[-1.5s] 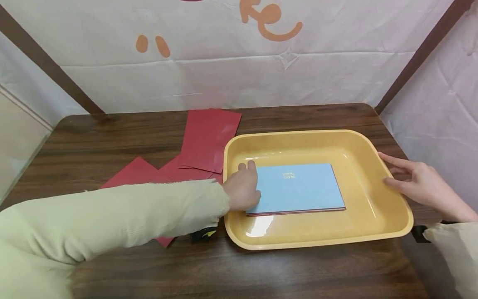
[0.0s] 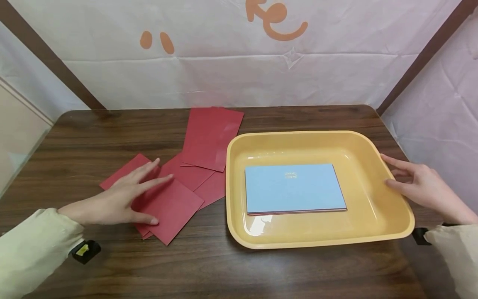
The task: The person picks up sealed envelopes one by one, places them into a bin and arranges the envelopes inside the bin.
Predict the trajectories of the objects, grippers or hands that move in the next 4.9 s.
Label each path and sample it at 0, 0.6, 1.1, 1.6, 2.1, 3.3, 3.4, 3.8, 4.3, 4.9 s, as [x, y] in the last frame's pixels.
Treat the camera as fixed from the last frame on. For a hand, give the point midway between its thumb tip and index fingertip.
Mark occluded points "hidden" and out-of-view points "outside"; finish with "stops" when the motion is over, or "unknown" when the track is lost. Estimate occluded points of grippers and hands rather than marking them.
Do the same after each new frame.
red envelope: [152, 195] [158, 197] [162, 198] [164, 197] [164, 198] [157, 192] [157, 189] [155, 181] [191, 174] [241, 164]
left hand: [157, 199] [163, 198] [173, 195] [145, 182] [126, 199] [103, 173] [100, 170] [96, 162] unknown

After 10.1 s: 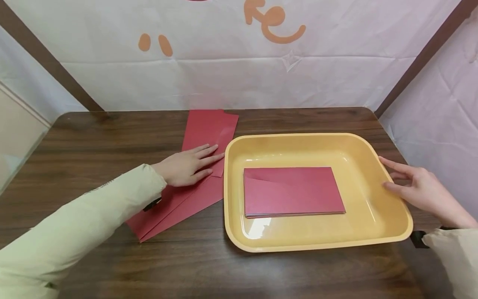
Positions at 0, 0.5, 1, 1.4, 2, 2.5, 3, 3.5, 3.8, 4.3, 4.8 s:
red envelope: [207, 145] [187, 171] [185, 173] [184, 173] [177, 184] [175, 185] [176, 185] [176, 184] [174, 182] [172, 174] [161, 156]
left hand: [208, 165] [202, 175] [190, 173] [179, 172] [172, 182] [164, 180] [134, 186] [135, 182] [132, 175] [115, 158] [97, 145]

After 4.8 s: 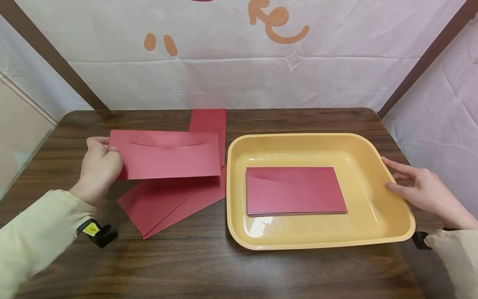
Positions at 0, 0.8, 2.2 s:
red envelope: [165, 154] [206, 155] [293, 181]
left hand: [102, 142] [144, 141] [243, 160]

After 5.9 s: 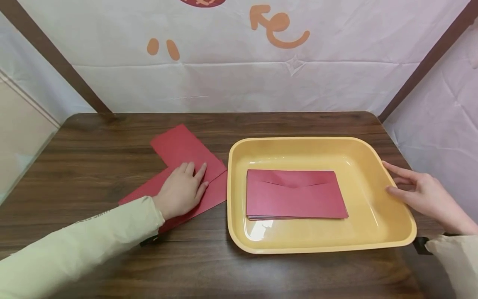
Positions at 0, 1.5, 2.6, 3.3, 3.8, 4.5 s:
red envelope: [188, 158] [182, 169] [183, 170] [183, 169] [182, 167] [180, 163]
red envelope: [152, 189] [187, 200] [190, 196] stops
left hand: [197, 175] [187, 169] [151, 169] [149, 170] [138, 159] [121, 151]

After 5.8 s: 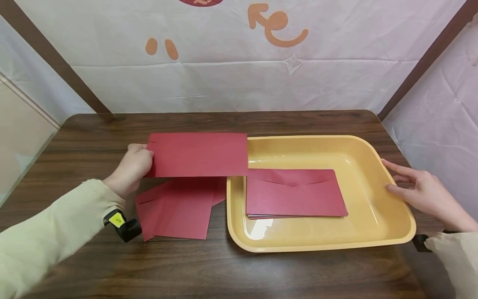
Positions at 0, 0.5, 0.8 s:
red envelope: [197, 154] [235, 169] hidden
left hand: [146, 153] [178, 155] unknown

